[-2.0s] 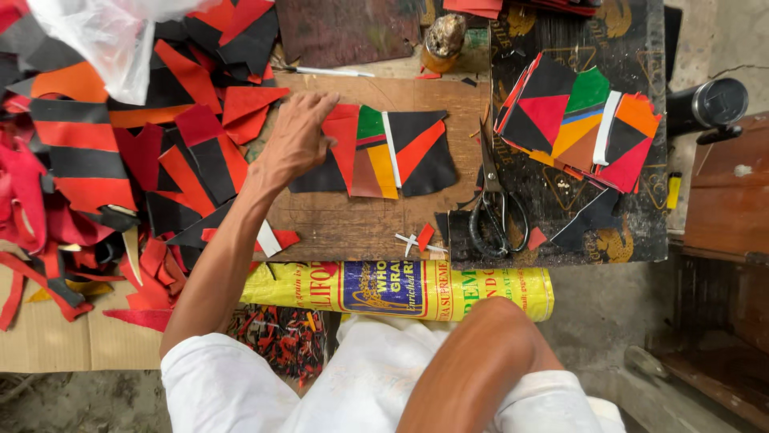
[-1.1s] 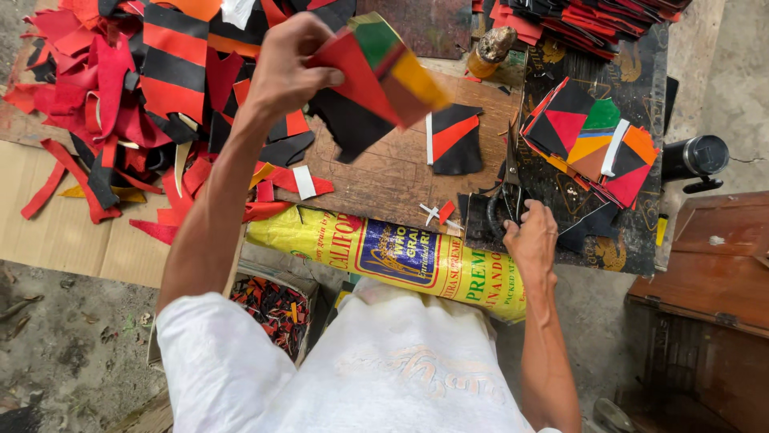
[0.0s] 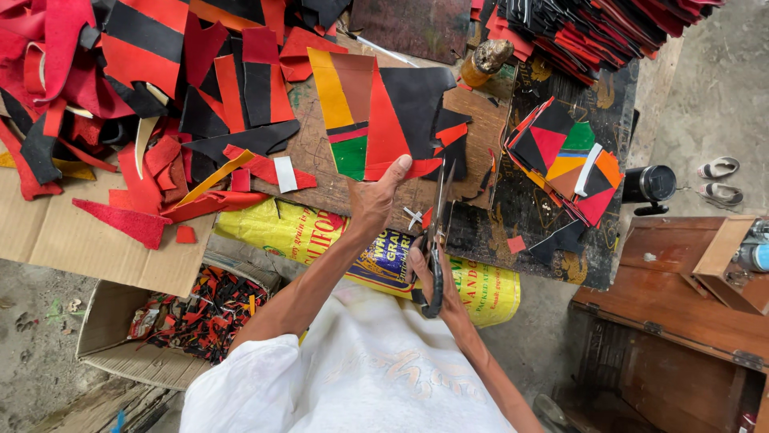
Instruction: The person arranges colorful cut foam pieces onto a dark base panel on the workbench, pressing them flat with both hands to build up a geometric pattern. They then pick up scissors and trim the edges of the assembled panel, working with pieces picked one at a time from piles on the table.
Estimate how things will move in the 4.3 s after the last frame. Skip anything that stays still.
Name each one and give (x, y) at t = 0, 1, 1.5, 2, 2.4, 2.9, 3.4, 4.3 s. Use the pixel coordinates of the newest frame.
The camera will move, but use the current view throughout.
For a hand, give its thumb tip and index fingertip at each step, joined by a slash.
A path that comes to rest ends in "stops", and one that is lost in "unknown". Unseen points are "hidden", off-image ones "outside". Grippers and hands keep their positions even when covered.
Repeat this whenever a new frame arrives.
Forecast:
multicolored patchwork foam panel: (379, 120) (396, 121) (395, 123) (391, 137) (384, 159) (399, 172) stops
large black-handled scissors: (435, 238) (434, 227) (430, 231) (438, 243) (430, 268) (442, 242) (438, 242) (434, 245)
left hand: (403, 162)/(389, 143) (421, 165)/(411, 154) (419, 168)/(411, 160) (412, 181)/(405, 166) (406, 196)/(400, 184) (415, 213)/(417, 208) (419, 214)/(418, 212) (413, 211)/(414, 207)
right hand: (413, 249)/(413, 251) (411, 234)/(413, 239) (412, 239)/(412, 251) (411, 262)/(416, 267) (409, 283)/(411, 287) (418, 248)/(420, 245) (420, 251)/(420, 251) (414, 253)/(416, 258)

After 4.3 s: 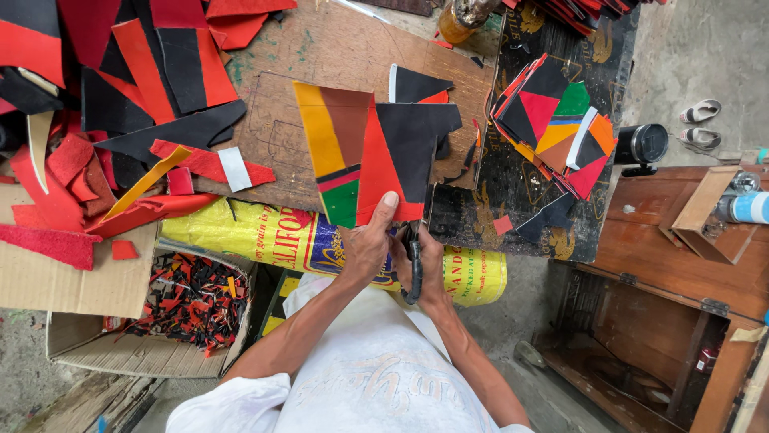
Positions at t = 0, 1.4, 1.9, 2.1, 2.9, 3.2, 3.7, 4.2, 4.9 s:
multicolored patchwork foam panel: (371, 154) (399, 209) (379, 181) (374, 161) (386, 152) (385, 157) (381, 161) (378, 164) (388, 184)
large black-handled scissors: (416, 232) (438, 255) (457, 204) (451, 189) (422, 236) (422, 232) (418, 234) (415, 235) (430, 231)
left hand: (391, 198)/(391, 191) (404, 246)/(404, 237) (345, 224)/(365, 180) (348, 230)/(371, 182) (397, 187)/(396, 176) (400, 196)/(400, 190) (395, 203)/(396, 196) (394, 202)/(392, 191) (396, 216)/(395, 208)
right hand: (395, 238)/(396, 242) (414, 258)/(412, 262) (423, 218)/(425, 226) (411, 204)/(417, 212) (401, 245)/(403, 241) (400, 237)/(402, 236) (398, 236)/(398, 244) (398, 239)/(399, 248) (402, 236)/(402, 232)

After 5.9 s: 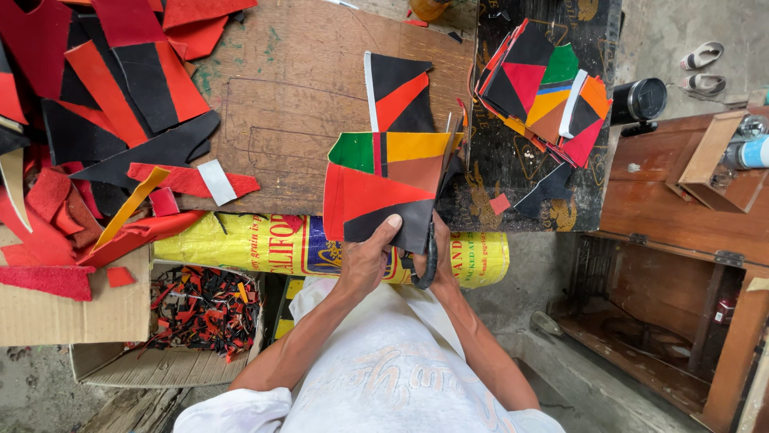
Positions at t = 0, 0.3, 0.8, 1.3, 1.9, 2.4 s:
multicolored patchwork foam panel: (387, 189) (349, 155) (285, 107) stops
large black-handled scissors: (433, 216) (444, 209) (425, 222) (429, 221) (419, 224) (418, 222)
left hand: (394, 221)/(393, 216) (355, 194)/(337, 163) (298, 106)/(271, 65) (350, 118)/(356, 104) (367, 89)/(357, 56) (367, 85)/(373, 47)
right hand: (411, 230)/(409, 227) (420, 223)/(419, 237) (409, 238)/(420, 257) (411, 236)/(421, 256) (403, 239)/(418, 259) (402, 239)/(412, 257)

